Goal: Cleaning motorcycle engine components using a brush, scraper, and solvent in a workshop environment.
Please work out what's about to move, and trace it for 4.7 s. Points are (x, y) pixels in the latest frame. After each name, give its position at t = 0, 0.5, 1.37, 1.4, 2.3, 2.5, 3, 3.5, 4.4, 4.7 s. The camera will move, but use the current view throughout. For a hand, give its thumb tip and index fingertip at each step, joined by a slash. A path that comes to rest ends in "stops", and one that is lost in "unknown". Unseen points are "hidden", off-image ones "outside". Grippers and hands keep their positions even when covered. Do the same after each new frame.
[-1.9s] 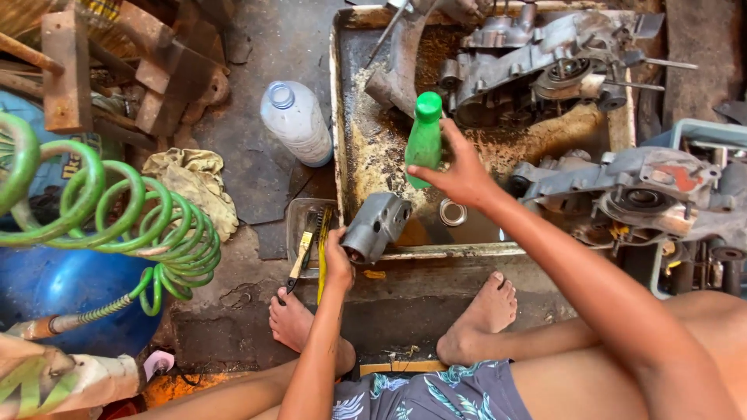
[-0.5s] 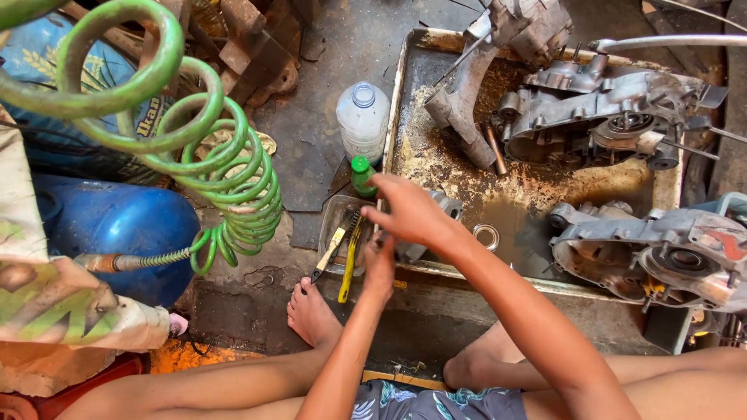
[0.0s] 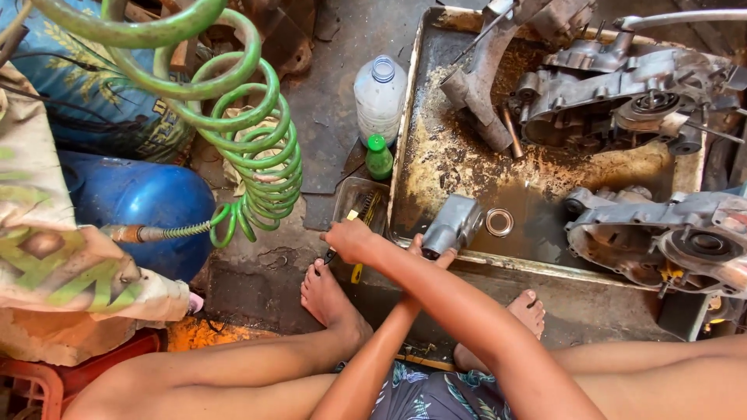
gray metal housing with tubular end: (452, 226) (436, 234) (487, 190) (488, 186) (458, 192) (449, 188) (451, 202) (453, 197) (435, 188) (441, 188)
black-and-yellow-handled brush: (348, 225) (349, 228) (605, 201) (617, 202) (606, 136) (535, 193) (534, 188) (574, 160) (558, 181) (513, 248)
left hand: (457, 248)/(419, 231) (418, 258)/(397, 246) (462, 211)/(454, 205) (455, 197)/(449, 197) (406, 183)/(420, 197) (401, 190)/(416, 190) (402, 190)/(422, 207) (384, 175)/(396, 215) (355, 173)/(395, 191) (381, 168)/(406, 189)
right hand: (345, 252)/(335, 242) (347, 251)/(331, 245) (608, 206)/(587, 209) (622, 201)/(600, 204) (593, 146)/(585, 152) (548, 191)/(537, 199) (535, 190)/(528, 194) (566, 168)/(559, 169) (550, 194)/(542, 190) (513, 251)/(504, 242)

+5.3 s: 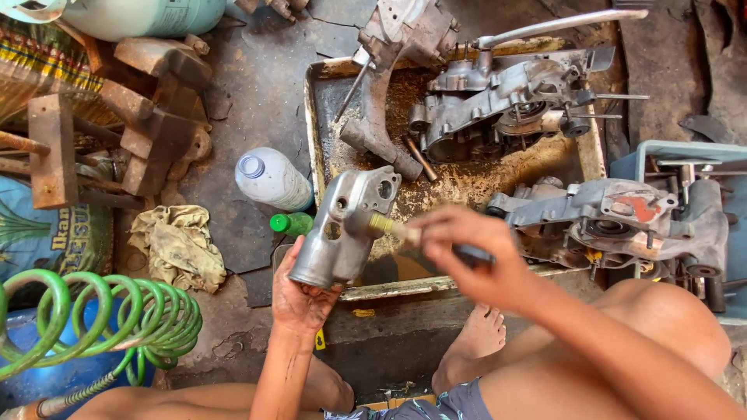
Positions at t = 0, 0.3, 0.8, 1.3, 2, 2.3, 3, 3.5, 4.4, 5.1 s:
gray metal housing with tubular end: (345, 226) (347, 229) (334, 222) (334, 225) (332, 229) (332, 229) (334, 230) (331, 229) (326, 232) (343, 226)
black-and-yellow-handled brush: (418, 237) (402, 301) (390, 308) (401, 259) (419, 238) (399, 250) (401, 252) (402, 253) (410, 253) (413, 218)
left hand: (295, 229)/(309, 260) (292, 237)/(299, 265) (277, 236)/(283, 280) (286, 242)/(309, 233) (272, 245)/(282, 286) (277, 244)/(285, 283) (283, 241)/(290, 280) (277, 245)/(286, 280) (271, 252)/(278, 286) (288, 239)/(287, 281)
right hand: (427, 245)/(417, 246) (412, 304)/(402, 299) (402, 315)/(388, 311) (413, 266)/(401, 265) (415, 247)/(406, 248) (405, 261)/(395, 263) (405, 261)/(399, 262) (403, 264)/(403, 263) (414, 266)/(402, 259) (409, 231)/(401, 222)

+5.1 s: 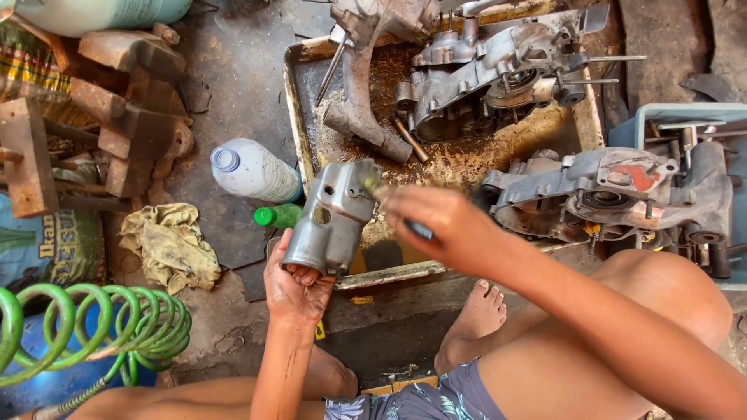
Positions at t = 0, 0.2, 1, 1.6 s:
black-and-yellow-handled brush: (394, 205) (401, 231) (433, 180) (424, 184)
left hand: (277, 234)/(278, 276) (269, 230)/(270, 274) (272, 235)/(281, 270) (279, 238)/(307, 245)
right hand: (391, 218)/(383, 210) (403, 229)/(392, 229) (429, 182)/(423, 186) (422, 194)/(412, 193)

